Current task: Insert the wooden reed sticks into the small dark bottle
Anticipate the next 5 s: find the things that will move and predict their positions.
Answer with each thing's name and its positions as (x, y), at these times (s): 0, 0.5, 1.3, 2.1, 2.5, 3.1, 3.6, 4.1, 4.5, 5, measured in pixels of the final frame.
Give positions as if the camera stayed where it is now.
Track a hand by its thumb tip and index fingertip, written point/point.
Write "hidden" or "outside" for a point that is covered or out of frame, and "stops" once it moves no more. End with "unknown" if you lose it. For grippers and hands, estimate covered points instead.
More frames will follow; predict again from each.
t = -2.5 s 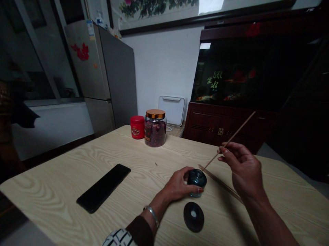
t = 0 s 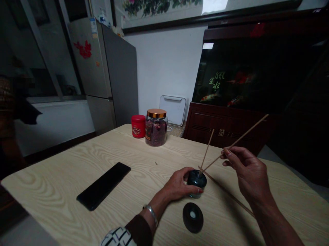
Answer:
thin wooden reed stick: (235, 143) (206, 146) (206, 146) hidden hidden hidden hidden hidden hidden hidden
thin wooden reed stick: hidden hidden (222, 180) (217, 143) (206, 148) (206, 148) (206, 148) (206, 148) hidden hidden
thin wooden reed stick: hidden hidden hidden hidden hidden (220, 187) (233, 163) (238, 145) (209, 152) (203, 148)
right hand: (225, 151)/(224, 151) (211, 164)/(210, 168) (226, 179)/(226, 182) (211, 154)/(212, 155) (215, 173)/(219, 177) (221, 184)/(220, 187) (230, 158)/(229, 155) (236, 146)/(240, 142) (207, 157)/(207, 154) (221, 184)/(222, 185)

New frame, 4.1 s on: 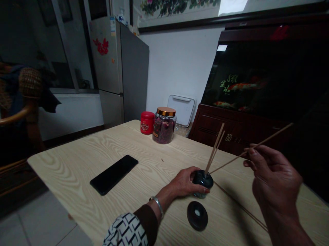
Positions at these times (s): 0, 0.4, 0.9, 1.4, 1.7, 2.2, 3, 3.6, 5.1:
thin wooden reed stick: (251, 149) (219, 154) (212, 149) hidden hidden hidden hidden hidden hidden
thin wooden reed stick: hidden hidden (234, 200) (230, 195) (227, 192) (263, 150) (216, 148) (215, 147) hidden
thin wooden reed stick: hidden hidden hidden hidden hidden (244, 213) (244, 213) (231, 198) (220, 149)
right hand: (250, 149)/(254, 146) (217, 158)/(217, 156) (228, 187)/(228, 189) unknown

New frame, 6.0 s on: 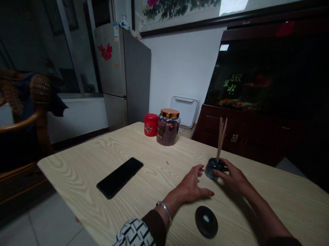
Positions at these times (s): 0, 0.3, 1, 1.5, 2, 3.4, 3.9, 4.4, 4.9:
small dark glass bottle: (214, 169) (217, 166) (217, 166) (217, 166) (217, 166) (210, 180) stops
round dark bottle lid: (206, 221) (206, 221) (206, 221) (206, 221) (206, 221) (206, 221) (223, 206) (219, 164) (218, 168)
left hand: (215, 199)/(204, 166) (212, 190)/(208, 175) unknown
right hand: (215, 170)/(216, 160) (220, 171)/(224, 165) unknown

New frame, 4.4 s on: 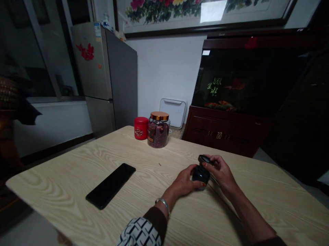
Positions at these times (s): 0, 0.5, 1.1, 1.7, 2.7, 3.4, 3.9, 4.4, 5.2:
small dark glass bottle: (200, 178) (201, 178) (200, 179) (200, 178) (200, 178) (199, 178) (200, 178) (200, 180) (206, 212)
round dark bottle lid: (206, 161) (206, 164) (206, 164) (206, 164) (205, 164) (205, 165) (205, 165) (205, 167) (209, 194)
left hand: (205, 187)/(201, 167) (205, 187)/(201, 166) (205, 187)/(202, 167) (205, 187)/(202, 167) (205, 187)/(201, 167) (205, 187)/(202, 168) (204, 186)/(202, 167) (206, 190)/(204, 169) (194, 172)/(192, 174)
right hand: (204, 162)/(211, 161) (203, 168)/(205, 155) (206, 170)/(204, 158) (205, 169)/(207, 154) (206, 172)/(213, 149) (205, 170)/(214, 153) (203, 167)/(205, 153) (203, 169)/(205, 158) (217, 191)/(213, 185)

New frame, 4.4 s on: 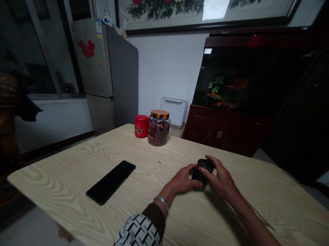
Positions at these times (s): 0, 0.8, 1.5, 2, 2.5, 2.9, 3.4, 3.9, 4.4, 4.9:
small dark glass bottle: (200, 178) (206, 210) (217, 221) (217, 221) (217, 221) (207, 207) (203, 197) (202, 194) (201, 194) (198, 187)
round dark bottle lid: (205, 165) (210, 192) (220, 199) (220, 199) (220, 199) (208, 188) (208, 182) (207, 181) (207, 178) (225, 184)
left hand: (205, 187)/(204, 167) (194, 170)/(192, 172) (206, 90)/(206, 137) (190, 147)/(188, 175) (186, 158)/(188, 169) (213, 222)/(213, 197) (208, 209)/(208, 188) (209, 207)/(208, 187) (210, 207)/(207, 185) (207, 199)/(200, 174)
right hand: (203, 167)/(205, 156) (217, 189)/(213, 183) outside (298, 161)/(282, 196) (237, 176)/(236, 191) (201, 193)/(205, 181) (204, 186)/(204, 175) (210, 197)/(195, 169) (203, 194)/(200, 165) (222, 189)/(225, 176)

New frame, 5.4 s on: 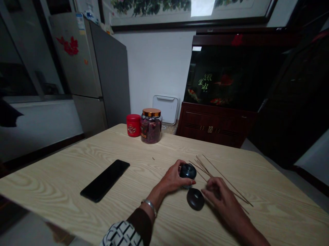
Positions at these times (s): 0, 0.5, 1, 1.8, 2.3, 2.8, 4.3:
thin wooden reed stick: hidden (217, 179) (214, 139) (197, 142) stops
thin wooden reed stick: (226, 179) hidden hidden hidden (223, 175) (223, 172) (199, 142)
right hand: (206, 190)/(209, 187) (215, 176)/(217, 181) (207, 146)/(208, 147) (193, 159)/(192, 160) (226, 177)/(226, 179) (225, 173)/(226, 177) (199, 158)/(198, 158)

